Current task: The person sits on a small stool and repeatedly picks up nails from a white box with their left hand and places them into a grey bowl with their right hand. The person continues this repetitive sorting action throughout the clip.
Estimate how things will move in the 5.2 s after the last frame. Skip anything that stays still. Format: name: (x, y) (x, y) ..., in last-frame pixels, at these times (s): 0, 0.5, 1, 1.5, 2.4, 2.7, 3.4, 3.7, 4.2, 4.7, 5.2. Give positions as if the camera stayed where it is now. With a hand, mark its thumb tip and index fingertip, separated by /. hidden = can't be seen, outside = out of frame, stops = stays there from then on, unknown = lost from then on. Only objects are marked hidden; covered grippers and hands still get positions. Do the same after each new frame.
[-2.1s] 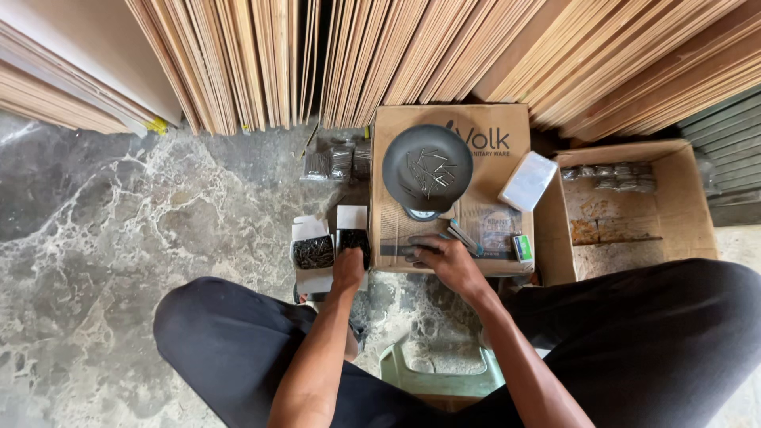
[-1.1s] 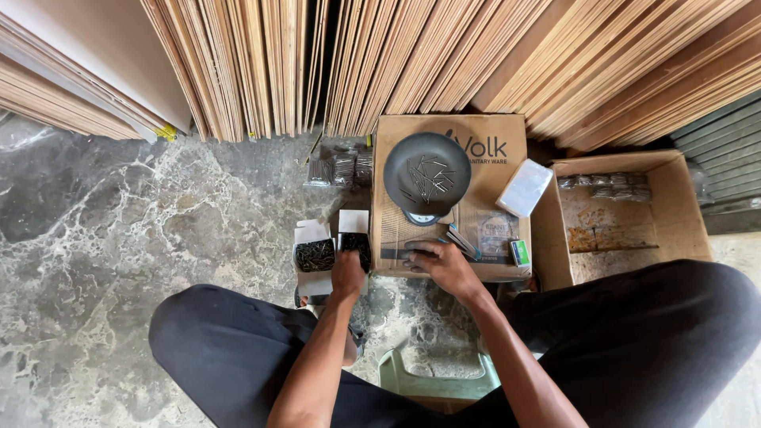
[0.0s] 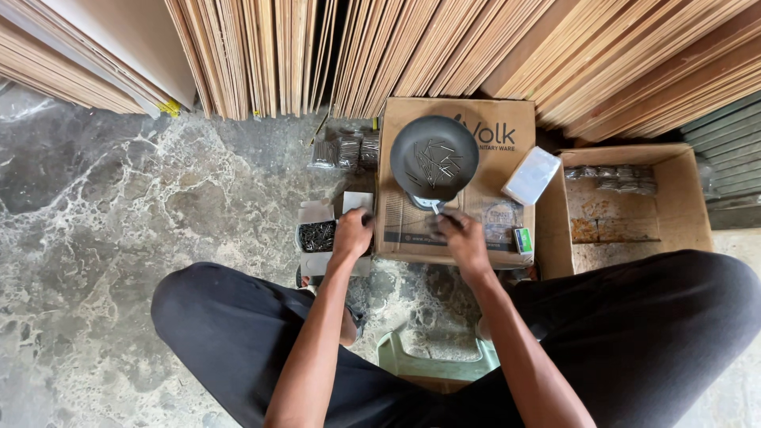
left hand: (376, 223)/(376, 220) (369, 250)/(363, 232) (368, 254)/(366, 241) (371, 256)/(369, 257) (373, 253)/(368, 253) (376, 253)/(374, 259) (360, 245)/(360, 244) (362, 242)/(360, 235) (360, 246)/(358, 239) (363, 250)/(362, 247) (361, 241)/(353, 226)
right hand: (439, 218)/(434, 212) (422, 229)/(422, 215) (420, 232)/(420, 220) (419, 234)/(418, 222) (417, 237)/(415, 225) (418, 234)/(415, 225) (421, 232)/(419, 223) (423, 232)/(420, 223) (426, 232)/(423, 223) (424, 236)/(422, 227) (395, 231)/(394, 220)

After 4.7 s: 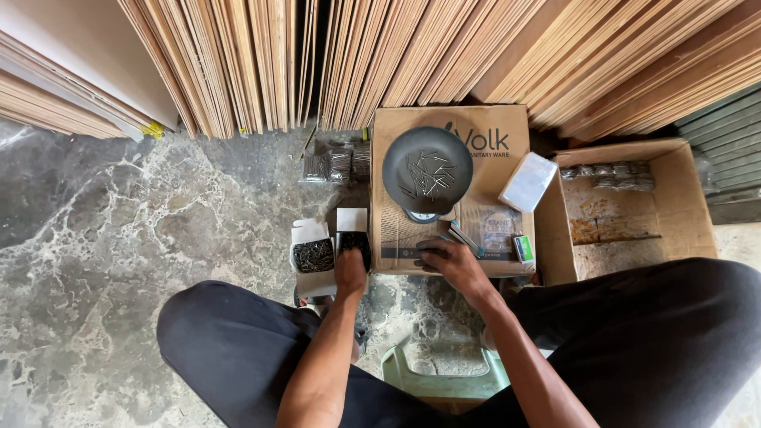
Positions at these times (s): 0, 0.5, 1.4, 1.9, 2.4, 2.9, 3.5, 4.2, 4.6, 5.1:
small bunch of nails: hidden hidden (392, 243) (435, 203) hidden hidden hidden hidden hidden hidden
left hand: (361, 267)/(360, 264) (358, 258)/(348, 243) (386, 245)/(391, 240) (355, 255)/(359, 246) (358, 272)/(358, 268) (358, 267)/(357, 264) (363, 264)/(358, 260) (365, 263)/(356, 261) (367, 267)/(361, 270) (363, 266)/(359, 262)
right hand: (422, 256)/(419, 245) (392, 254)/(390, 241) (395, 241)/(396, 235) (426, 214)/(444, 192) (414, 236)/(411, 222) (409, 243)/(405, 229) stops

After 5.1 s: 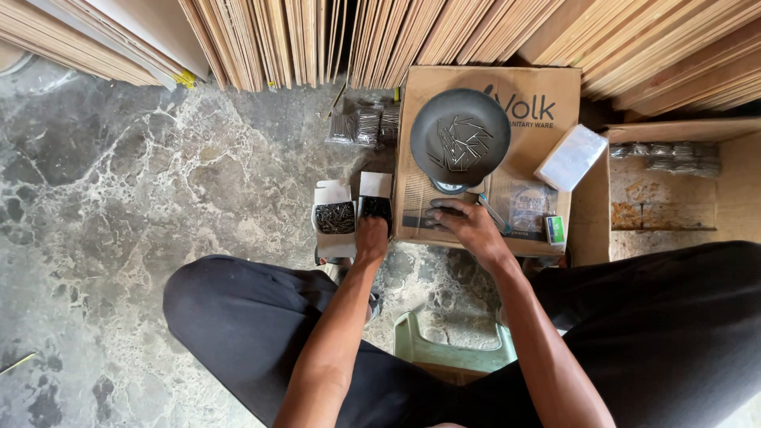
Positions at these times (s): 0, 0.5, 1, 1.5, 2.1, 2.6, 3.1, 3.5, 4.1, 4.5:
small bunch of nails: hidden (382, 201) (417, 215) (455, 187) hidden hidden hidden hidden hidden hidden
left hand: (382, 234)/(379, 229) (387, 209)/(386, 212) (417, 212)/(420, 206) (374, 232)/(378, 220) (386, 237)/(383, 238) (382, 240)/(380, 236) (385, 238)/(382, 234) (386, 242)/(388, 230) (391, 219)/(385, 216) (432, 211)/(434, 208)
right hand: (431, 215)/(429, 201) (429, 217)/(426, 202) (418, 225)/(412, 221) (443, 207)/(450, 181) (437, 220)/(435, 204) (438, 220)/(436, 206) (438, 221)/(436, 207) (436, 224)/(433, 208) (438, 224)/(435, 208) (426, 221)/(425, 211)

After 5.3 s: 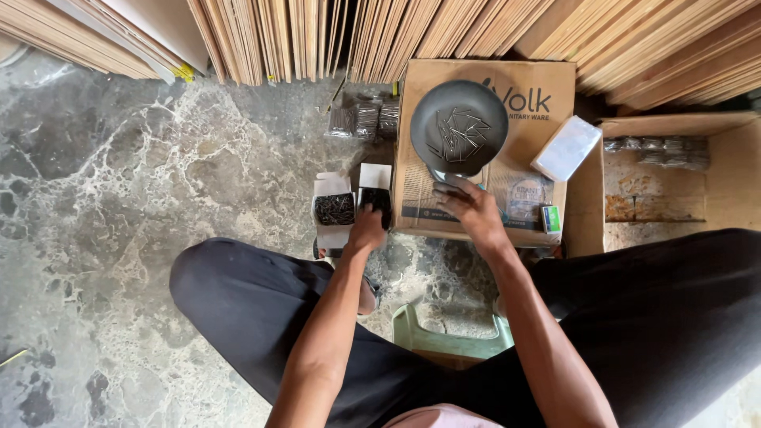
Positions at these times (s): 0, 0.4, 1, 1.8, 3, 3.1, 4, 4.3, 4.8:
small bunch of nails: hidden hidden hidden hidden (422, 199) (428, 200) (460, 163) hidden hidden
left hand: (381, 228)/(379, 212) (386, 229)/(385, 224) (386, 227)/(385, 231) (386, 235)/(384, 231) (423, 203)/(422, 195) (430, 203)/(430, 195) (382, 204)/(385, 186) (382, 217)/(383, 200) (382, 226)/(383, 208)
right hand: (439, 201)/(443, 177) (435, 205)/(434, 188) (433, 210)/(426, 194) (430, 212)/(425, 196) (423, 213)/(422, 196) (417, 213)/(418, 201) (444, 198)/(467, 163) (426, 215)/(421, 197) (406, 236)/(397, 223)

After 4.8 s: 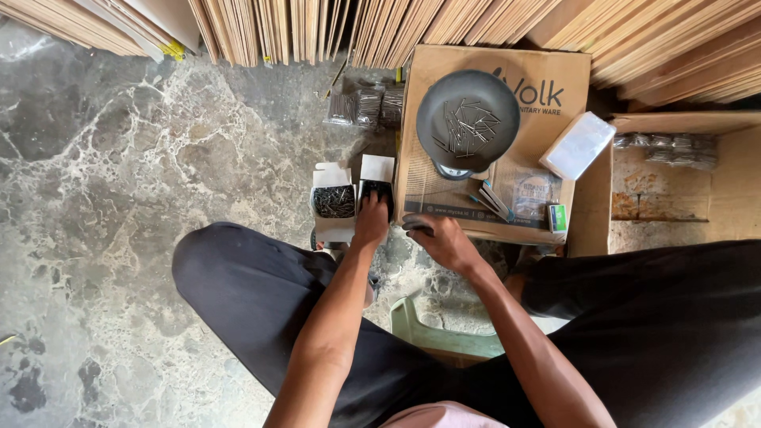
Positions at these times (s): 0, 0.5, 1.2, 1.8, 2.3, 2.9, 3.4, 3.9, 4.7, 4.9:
left hand: (381, 218)/(384, 199) (380, 210)/(381, 200) (383, 213)/(383, 210) (445, 199)/(447, 197) (392, 184)/(391, 183) (381, 219)/(382, 204) (380, 220)/(381, 209) (382, 222)/(383, 218) stops
right hand: (410, 234)/(401, 220) (412, 232)/(403, 219) (413, 233)/(405, 221) (446, 185)/(428, 200) (474, 169)/(462, 171) (423, 204)/(423, 194) (425, 204)/(426, 195) stops

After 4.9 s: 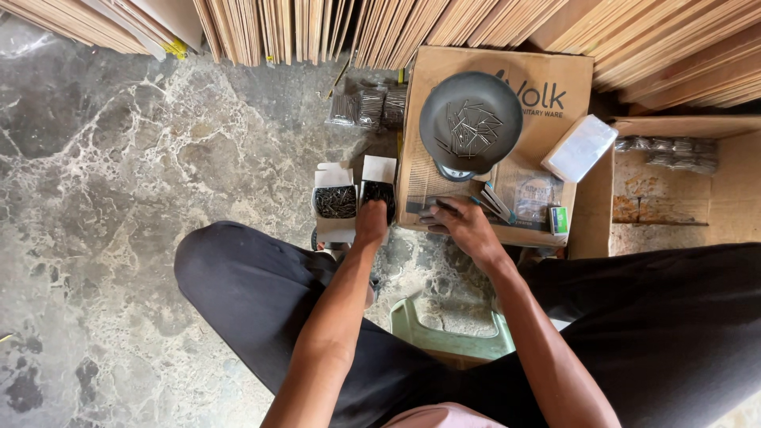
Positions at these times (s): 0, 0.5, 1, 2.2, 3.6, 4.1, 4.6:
left hand: (383, 221)/(383, 219) (383, 218)/(380, 209) (373, 180)/(378, 177) (389, 219)/(383, 206) (383, 221)/(383, 214) (384, 208)/(382, 194) (439, 193)/(445, 183)
right hand: (430, 209)/(431, 198) (428, 209)/(429, 198) (432, 211)/(431, 201) (456, 189)/(457, 171) (435, 207)/(431, 194) (433, 208)/(430, 196) (452, 185)/(439, 194)

